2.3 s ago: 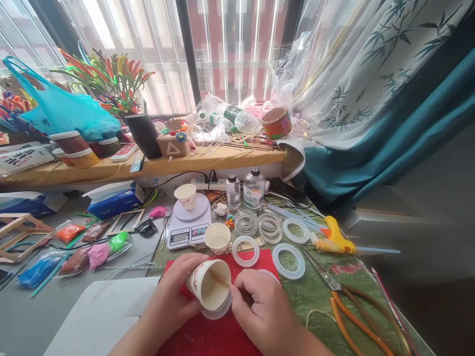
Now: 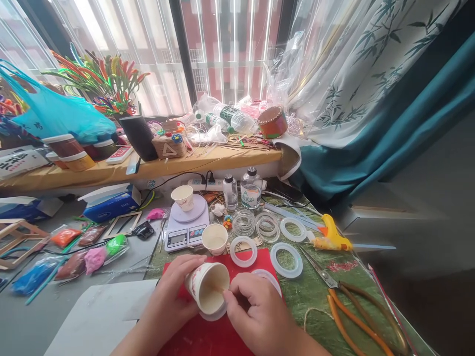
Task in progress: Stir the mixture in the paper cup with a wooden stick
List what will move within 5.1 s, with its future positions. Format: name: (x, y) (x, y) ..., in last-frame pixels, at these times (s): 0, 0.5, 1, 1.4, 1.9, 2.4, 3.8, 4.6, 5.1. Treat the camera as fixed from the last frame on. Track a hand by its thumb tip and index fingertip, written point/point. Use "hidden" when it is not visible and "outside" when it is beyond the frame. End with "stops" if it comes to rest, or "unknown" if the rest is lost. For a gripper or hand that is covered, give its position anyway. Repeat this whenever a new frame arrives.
wooden stir stick: (217, 289) (218, 287) (222, 278) (217, 289) (219, 292) (219, 288) (220, 282) (217, 286) (222, 277)

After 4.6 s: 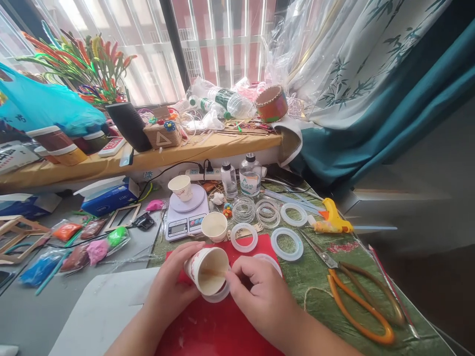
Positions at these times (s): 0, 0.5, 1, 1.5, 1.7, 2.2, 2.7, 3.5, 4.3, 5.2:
wooden stir stick: (217, 273) (221, 264) (219, 272) (221, 266) (221, 266) (220, 269) (219, 267) (217, 272) stops

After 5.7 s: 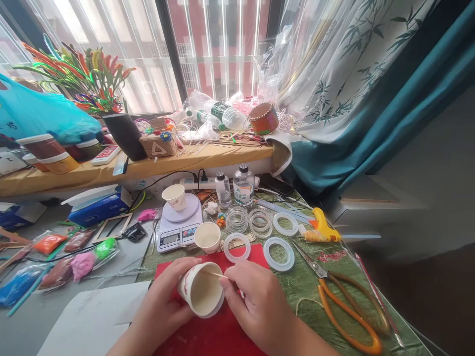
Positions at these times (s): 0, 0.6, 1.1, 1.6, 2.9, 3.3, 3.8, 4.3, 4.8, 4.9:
wooden stir stick: (213, 274) (210, 289) (210, 283) (214, 285) (213, 278) stops
left hand: (201, 293)/(199, 264) (198, 289)/(195, 260) (197, 288)/(193, 260) (197, 288)/(196, 260) (197, 289)/(195, 261) (197, 288)/(195, 260) (200, 286)/(195, 260) (201, 290)/(187, 261) (201, 287)/(195, 267) (199, 286)/(194, 267)
right hand: (226, 276)/(236, 299) (219, 288)/(227, 305) (221, 296)/(232, 308) (223, 287)/(238, 306) (224, 286)/(234, 303) (224, 286)/(236, 304) (223, 288)/(234, 305) (224, 286)/(233, 305) stops

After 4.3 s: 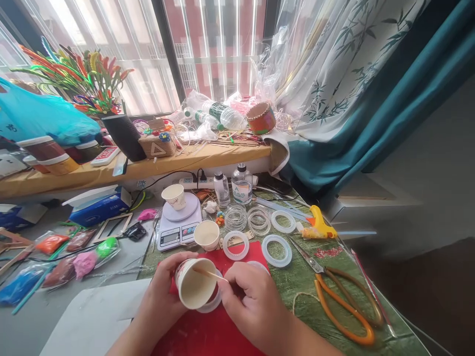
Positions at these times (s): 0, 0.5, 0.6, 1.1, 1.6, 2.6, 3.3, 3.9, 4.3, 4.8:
wooden stir stick: (210, 274) (212, 274) (210, 276) (210, 275) (210, 283) (209, 279) (209, 278) (207, 284) (208, 274) (211, 277)
left hand: (201, 287)/(187, 258) (200, 283)/(195, 264) (199, 283)/(194, 265) (199, 296)/(192, 264) (201, 290)/(193, 262) stops

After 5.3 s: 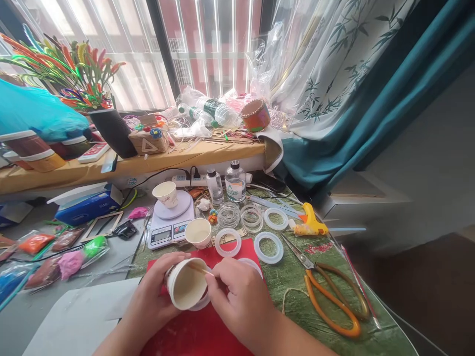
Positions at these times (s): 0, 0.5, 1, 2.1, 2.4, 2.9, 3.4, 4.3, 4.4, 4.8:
wooden stir stick: (199, 270) (199, 276) (197, 284) (199, 278) (201, 273) (198, 282) stops

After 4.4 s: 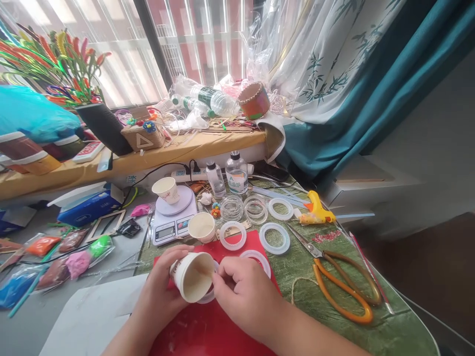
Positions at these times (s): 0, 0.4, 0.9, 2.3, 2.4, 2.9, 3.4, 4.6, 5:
wooden stir stick: (206, 273) (206, 274) (201, 282) (205, 281) (206, 269) (205, 275) (201, 280) (209, 267) (208, 265)
right hand: (213, 280)/(226, 293) (212, 280)/(226, 293) (212, 281)/(224, 294) (214, 281)/(227, 293) (213, 281)/(227, 294) (216, 278)/(229, 290) (214, 281)/(228, 295) (220, 271)/(230, 291) (218, 276)/(230, 297)

